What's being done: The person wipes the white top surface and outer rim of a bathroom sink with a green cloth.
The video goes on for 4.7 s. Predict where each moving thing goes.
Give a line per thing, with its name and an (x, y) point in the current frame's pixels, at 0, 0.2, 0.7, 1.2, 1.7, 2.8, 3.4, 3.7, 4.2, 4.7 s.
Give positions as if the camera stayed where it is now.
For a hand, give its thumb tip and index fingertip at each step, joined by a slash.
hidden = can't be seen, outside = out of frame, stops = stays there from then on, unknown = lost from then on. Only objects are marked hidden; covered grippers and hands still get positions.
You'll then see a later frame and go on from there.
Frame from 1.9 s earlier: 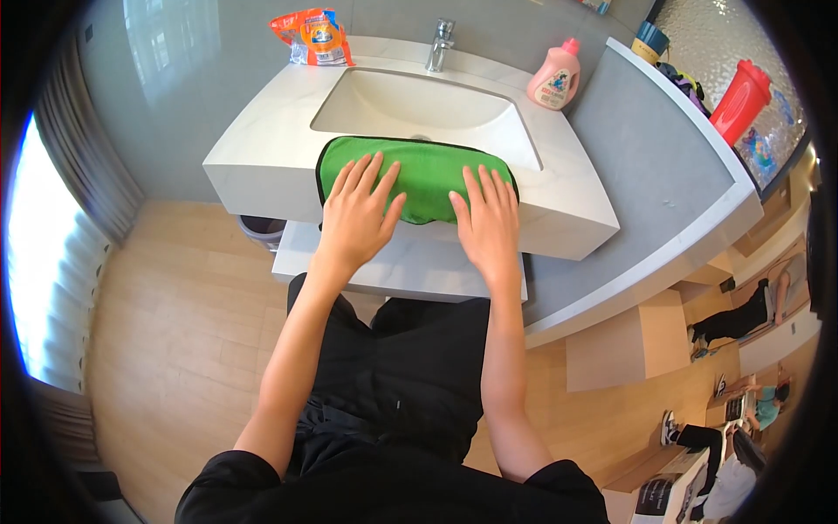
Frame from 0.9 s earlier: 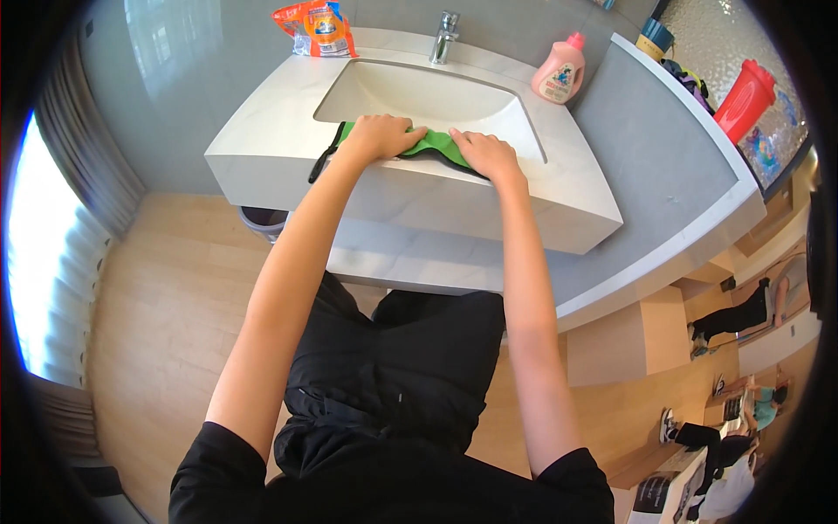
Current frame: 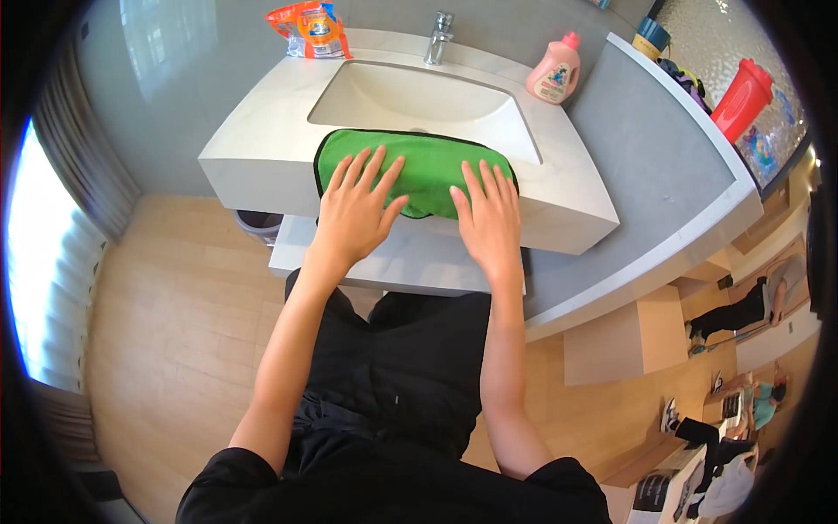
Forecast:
green cloth with black trim: (416, 170) (416, 174) (417, 155) (416, 149) (418, 172) (419, 145) (419, 164) (417, 180) (417, 165) (420, 145)
left hand: (401, 196)/(401, 159) (399, 194)/(395, 160) (412, 137)/(402, 122) (399, 132)/(392, 135) (399, 180)/(398, 152) (409, 131)/(393, 138) (398, 163)/(400, 136) (397, 197)/(395, 162) (406, 152)/(402, 129) (412, 133)/(397, 143)
right hand: (455, 191)/(469, 166) (452, 194)/(469, 168) (446, 143)/(463, 134) (453, 144)/(462, 145) (457, 194)/(472, 170) (445, 132)/(456, 146) (451, 169)/(463, 149) (446, 200)/(466, 171) (440, 155)/(459, 139) (449, 134)/(456, 149)

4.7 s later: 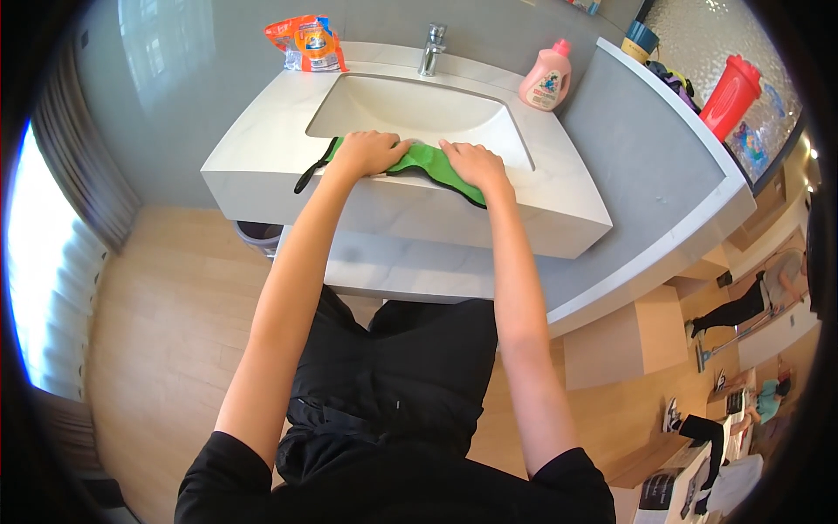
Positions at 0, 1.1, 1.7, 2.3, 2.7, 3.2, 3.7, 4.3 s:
green cloth with black trim: (415, 156) (407, 182) (396, 157) (392, 171) (397, 190) (431, 180) (440, 158) (438, 179)
left hand: (408, 145)/(392, 155) (386, 189)/(379, 159) (384, 143)/(374, 141) (371, 158)/(369, 136) (374, 211)/(371, 175) (422, 176)/(415, 151) (438, 151)/(423, 153) (426, 187)/(423, 157)

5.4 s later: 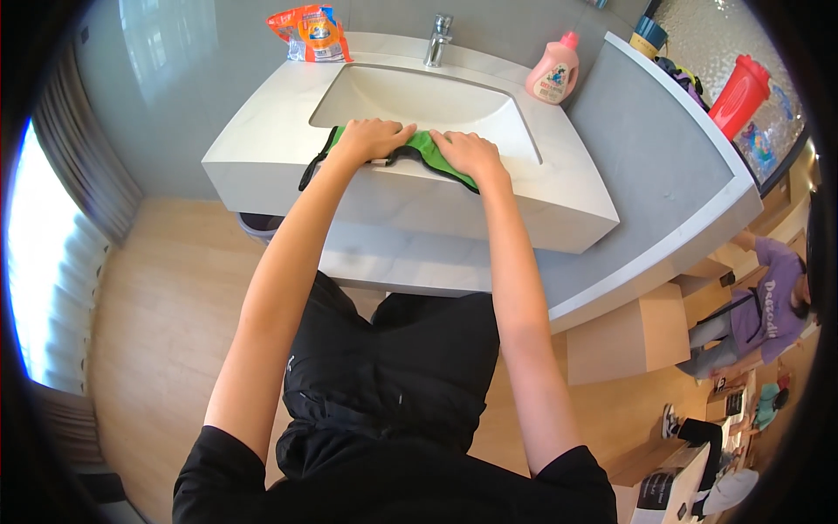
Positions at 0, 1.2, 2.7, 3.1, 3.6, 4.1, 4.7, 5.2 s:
green cloth with black trim: (412, 143) (403, 181) (389, 173) (399, 174) (417, 150) (421, 164) (421, 180) (424, 153)
left hand: (394, 137)/(403, 130) (376, 190)/(376, 164) (361, 175)/(360, 147) (372, 174)/(373, 148) (403, 134)/(396, 132) (397, 151)/(398, 130) (401, 186)/(399, 161) (413, 138)/(408, 134)

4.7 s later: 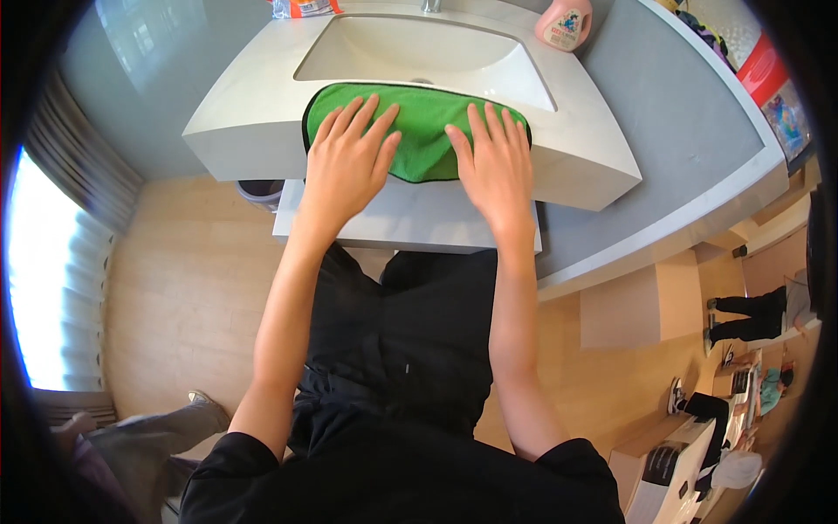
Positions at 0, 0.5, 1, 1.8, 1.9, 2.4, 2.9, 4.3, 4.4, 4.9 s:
green cloth with black trim: (418, 130) (422, 102) (425, 108) (426, 130) (428, 127) (443, 103) (442, 103) (429, 108) stops
left hand: (394, 137)/(391, 110) (409, 86)/(404, 83) (405, 93)/(400, 78) (401, 142)/(398, 107) (403, 136)/(401, 103) (435, 83)/(420, 88) (427, 90)/(413, 95) (420, 85)/(407, 80) (418, 79)/(405, 85) (407, 90)/(397, 87)
right hand: (450, 132)/(478, 110) (459, 79)/(470, 90) (473, 94)/(479, 96) (466, 138)/(489, 116) (466, 129)/(492, 111) (479, 89)/(487, 103) (484, 87)/(490, 102) (455, 82)/(469, 78) (451, 80)/(466, 96) (463, 90)/(475, 105)

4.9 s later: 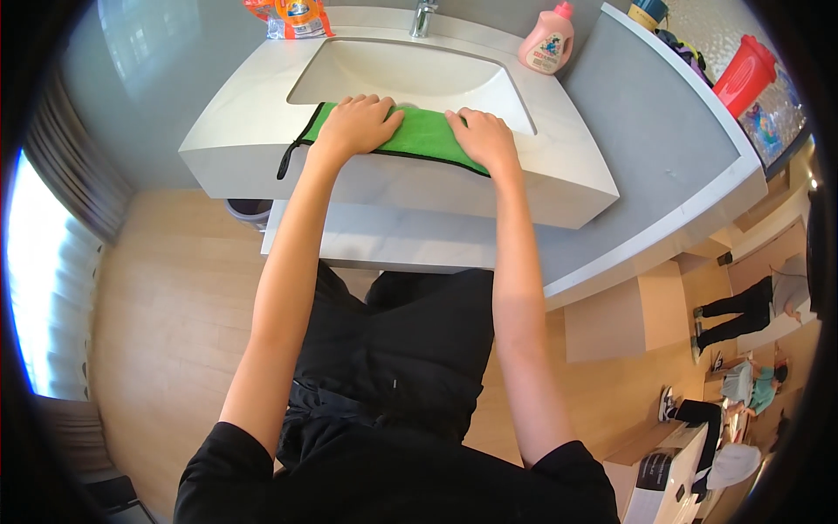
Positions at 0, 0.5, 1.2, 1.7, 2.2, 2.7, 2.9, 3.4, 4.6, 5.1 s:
green cloth with black trim: (414, 132) (413, 142) (412, 133) (409, 121) (408, 136) (406, 150) (404, 144) (405, 121) (406, 150) (401, 119)
left hand: (396, 116)/(387, 112) (394, 163)/(390, 128) (405, 114)/(393, 99) (403, 108)/(386, 112) (395, 131)/(394, 108) (385, 171)/(386, 137) (389, 149)/(386, 121) (400, 106)/(385, 113) (385, 159)/(384, 128) (398, 107)/(385, 109)
right hand: (449, 116)/(460, 130) (450, 159)/(466, 138) (441, 112)/(460, 104) (447, 105)/(452, 117) (449, 128)/(455, 119) (440, 164)/(456, 139) (436, 151)/(453, 128) (439, 107)/(453, 121) (440, 164)/(461, 141) (428, 104)/(448, 120)

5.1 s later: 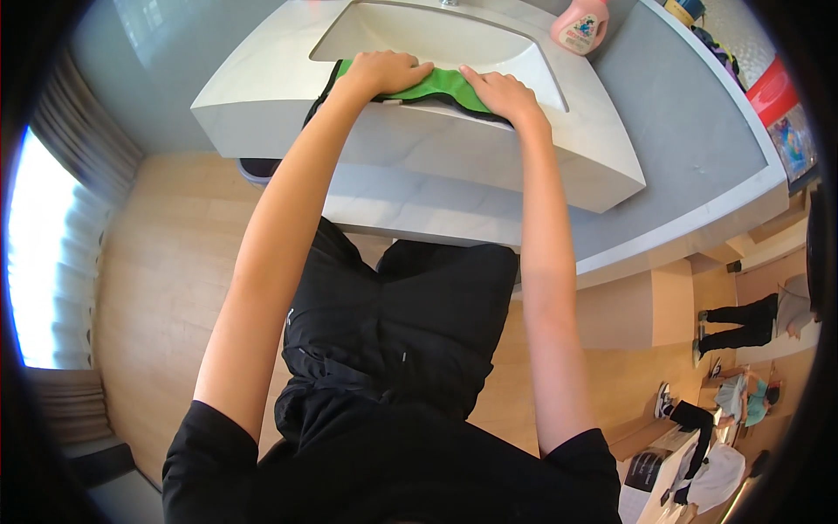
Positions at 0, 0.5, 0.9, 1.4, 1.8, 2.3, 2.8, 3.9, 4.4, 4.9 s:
green cloth with black trim: (429, 84) (432, 90) (433, 92) (433, 93) (432, 97) (439, 100) (507, 115) (374, 88) (411, 94) (497, 115)
left hand: (427, 71)/(412, 73) (419, 70)/(405, 73) (417, 72)/(405, 72) (416, 73)/(404, 73) (416, 76)/(405, 74) (426, 87)/(422, 66) (510, 101)/(494, 93) (353, 64)/(354, 62) (388, 72)/(382, 69) (490, 96)/(475, 88)
right hand: (460, 71)/(478, 90) (473, 81)/(483, 91) (483, 89)/(492, 91) (483, 91)/(492, 90) (483, 94)/(492, 92) (484, 102)/(497, 88) (553, 123)/(555, 110) (411, 65)/(419, 81) (450, 74)/(458, 83) (537, 98)/(538, 104)

